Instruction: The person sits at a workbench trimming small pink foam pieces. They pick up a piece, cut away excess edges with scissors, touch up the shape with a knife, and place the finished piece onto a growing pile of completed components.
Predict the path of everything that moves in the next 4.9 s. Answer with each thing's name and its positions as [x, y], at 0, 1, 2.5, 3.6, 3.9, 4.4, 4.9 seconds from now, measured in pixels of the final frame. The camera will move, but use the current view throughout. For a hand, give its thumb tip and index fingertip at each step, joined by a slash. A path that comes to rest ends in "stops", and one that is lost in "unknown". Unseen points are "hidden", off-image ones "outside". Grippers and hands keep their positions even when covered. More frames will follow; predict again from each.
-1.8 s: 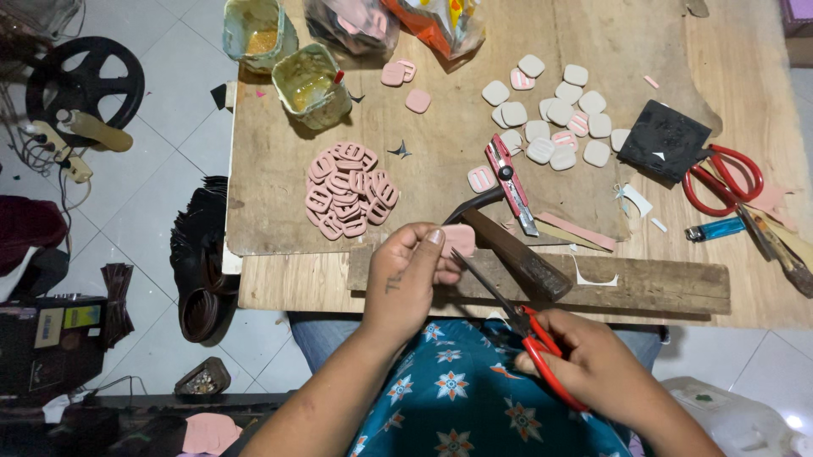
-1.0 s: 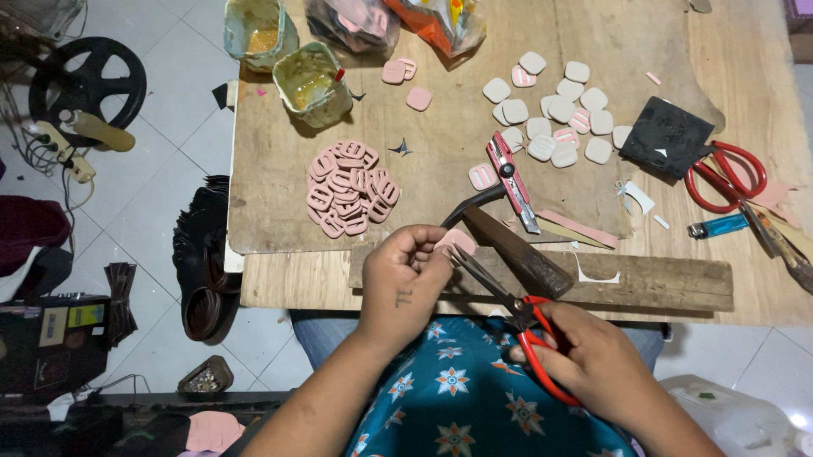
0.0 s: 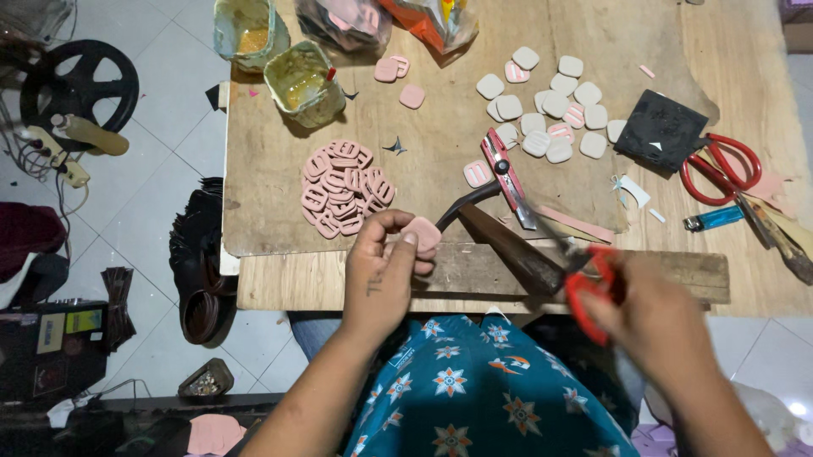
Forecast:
red-handled scissors: [577, 264] [593, 232] stops
wooden-handled cobbler's hammer: [502, 240] [503, 238] [529, 331] [562, 305] [505, 333] [529, 333] [528, 277]
pink rounded foam buckle piece: [422, 234] [424, 251] [470, 277] [475, 266] [472, 256] [477, 282] [461, 263]
left hand: [412, 235]/[415, 222] [412, 256]/[410, 243] [453, 270]/[463, 264] [463, 266]/[465, 255] [468, 262]/[467, 262] [454, 280]/[460, 279] [461, 300]/[465, 280]
right hand: [579, 297]/[610, 273] [510, 280]/[531, 252] [514, 331]/[516, 300] [529, 316]/[526, 281] [515, 338]/[511, 296] [513, 332]/[524, 316] [534, 308]/[549, 280]

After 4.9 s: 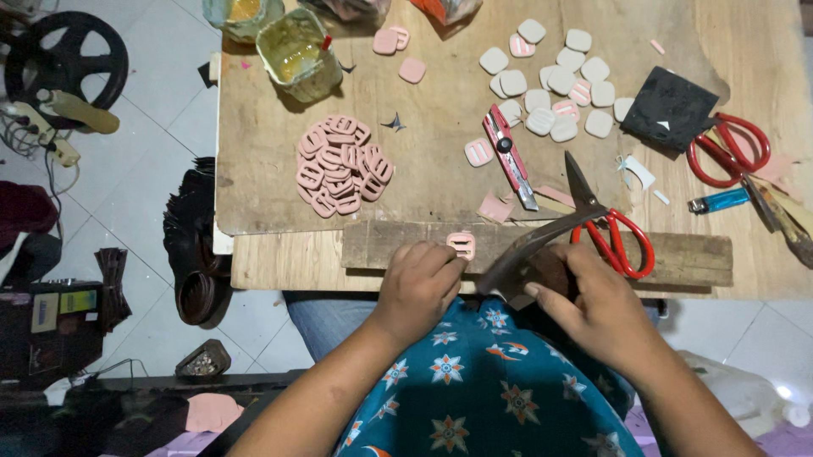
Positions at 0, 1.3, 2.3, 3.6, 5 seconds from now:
wooden-handled cobbler's hammer: [530, 258] [531, 256] [508, 257] [493, 305] [495, 294]
pink rounded foam buckle piece: [461, 245] [469, 248] [464, 242] [462, 235] [435, 238]
left hand: [460, 282]/[464, 262] [467, 266]/[466, 246] [467, 267]/[467, 255] [456, 240]/[462, 229] [430, 239]/[442, 227]
right hand: [534, 291]/[550, 264] [531, 285]/[528, 267] [517, 281]/[521, 264] [494, 310]/[491, 284] [480, 308]/[474, 280]

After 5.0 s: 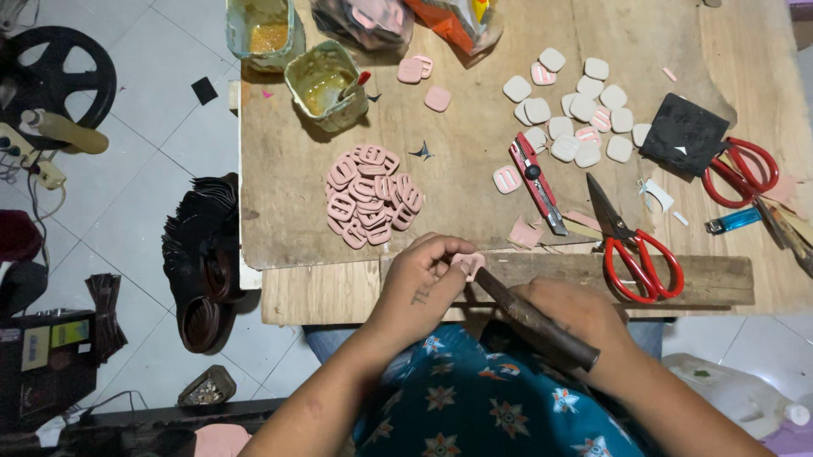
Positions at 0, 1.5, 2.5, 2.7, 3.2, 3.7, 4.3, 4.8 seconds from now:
wooden-handled cobbler's hammer: [533, 320] [519, 329] [535, 305] [528, 297] [537, 306] [527, 290] [529, 276] [554, 251]
pink rounded foam buckle piece: [467, 265] [476, 273] [490, 276] [491, 272] [492, 275] [487, 275] [484, 279] hidden
left hand: [463, 266]/[474, 253] [462, 277]/[477, 253] [481, 298]/[480, 289] [478, 297]/[480, 287] [481, 297]/[483, 285] [486, 300]/[483, 290] [493, 301]/[484, 287] [409, 212]/[410, 199]
right hand: [519, 335]/[511, 306] [511, 342]/[507, 312] [533, 323]/[520, 282] [524, 317]/[511, 277] [525, 320]/[521, 283] [521, 309]/[511, 274] [514, 291]/[510, 261] [541, 258]/[539, 256]

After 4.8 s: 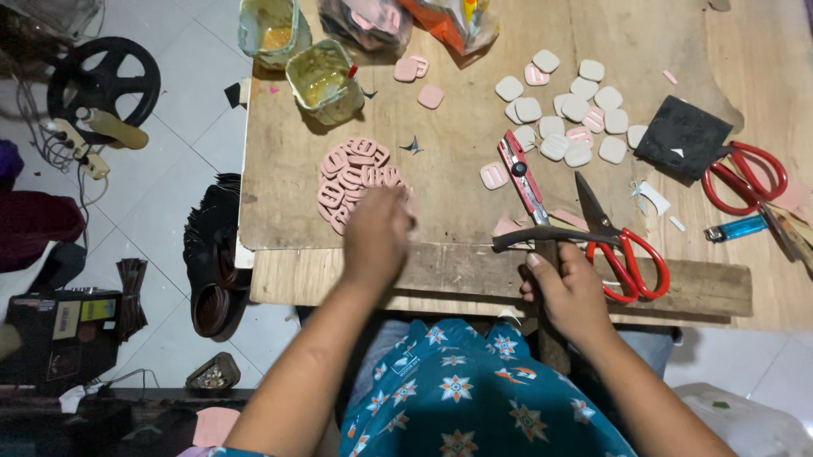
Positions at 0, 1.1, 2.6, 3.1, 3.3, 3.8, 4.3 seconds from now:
red-handled scissors: [610, 235] [610, 235] [617, 240] [547, 321] [552, 323] [543, 324] [545, 325]
wooden-handled cobbler's hammer: [546, 254] [541, 266] [519, 288] stops
pink rounded foam buckle piece: [431, 96] [436, 113] [470, 234] [481, 239] [482, 246] [480, 247] [472, 235]
left hand: [399, 206]/[401, 193] [442, 121]/[434, 101] [452, 233]/[457, 233] [461, 233]/[468, 238] [462, 238]/[470, 245] [462, 243]/[472, 250] [462, 241]/[463, 235]
right hand: [533, 260]/[532, 259] [521, 281]/[519, 278] [631, 288]/[643, 256] [556, 356]/[532, 334] [555, 353]/[535, 334] [544, 350]/[529, 335] [541, 354]/[536, 343]

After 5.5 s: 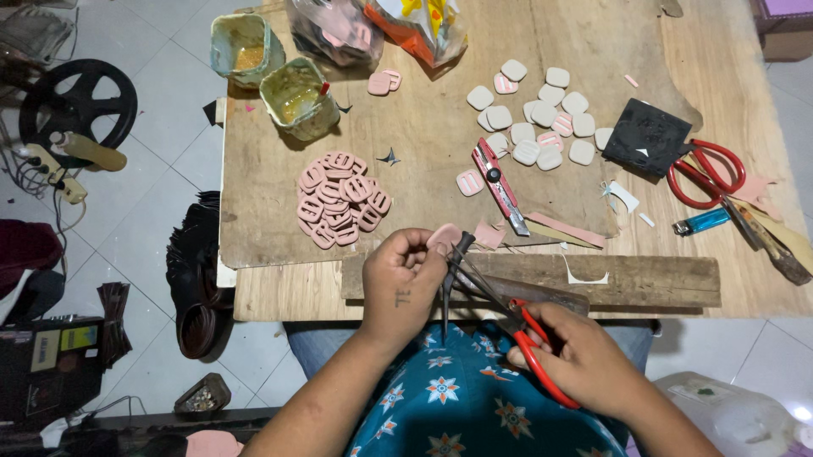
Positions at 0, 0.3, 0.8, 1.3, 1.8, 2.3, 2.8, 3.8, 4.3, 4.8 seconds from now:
left hand: [442, 249]/[444, 243] [440, 251]/[445, 244] [436, 246]/[443, 243] [439, 255]/[444, 246] [437, 252]/[440, 248] [440, 258]/[444, 260] [438, 256]/[444, 258] [425, 244]/[431, 234] [426, 241]/[439, 244] [428, 239]/[443, 251]
right hand: [509, 355]/[520, 321] [508, 357]/[525, 325] [506, 355]/[526, 336] [509, 354]/[543, 340] [508, 358]/[520, 336] [504, 358]/[505, 331] [505, 353]/[504, 338] [509, 365]/[506, 331] [526, 353]/[510, 336] [519, 349]/[511, 335]

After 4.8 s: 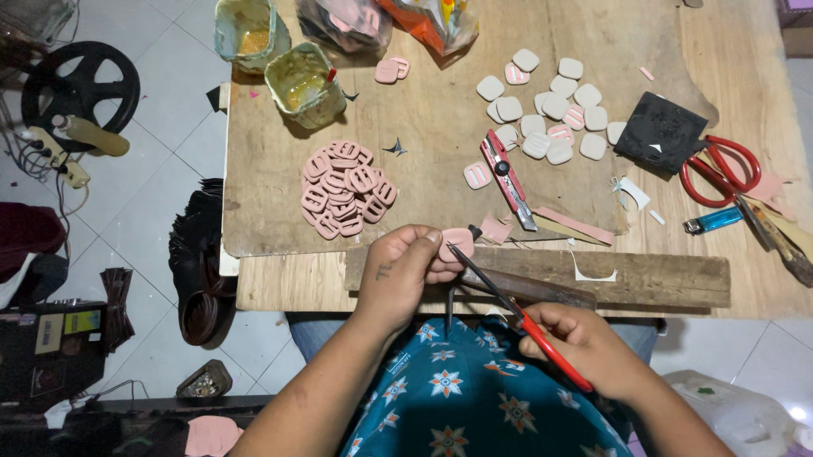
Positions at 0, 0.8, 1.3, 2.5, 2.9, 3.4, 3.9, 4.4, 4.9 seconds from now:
left hand: [433, 232]/[448, 245] [445, 240]/[448, 231] [437, 239]/[444, 244] [437, 240]/[446, 246] [439, 236]/[449, 234] [440, 239]/[453, 244] [439, 242]/[453, 249] [449, 245]/[451, 227] [435, 230]/[448, 237]
right hand: [522, 345]/[514, 331] [529, 349]/[516, 331] [530, 349]/[521, 333] [522, 338]/[507, 332] [530, 340]/[515, 336] [535, 340]/[514, 338] [523, 346]/[525, 349] [526, 350]/[522, 340] [521, 354]/[516, 333]

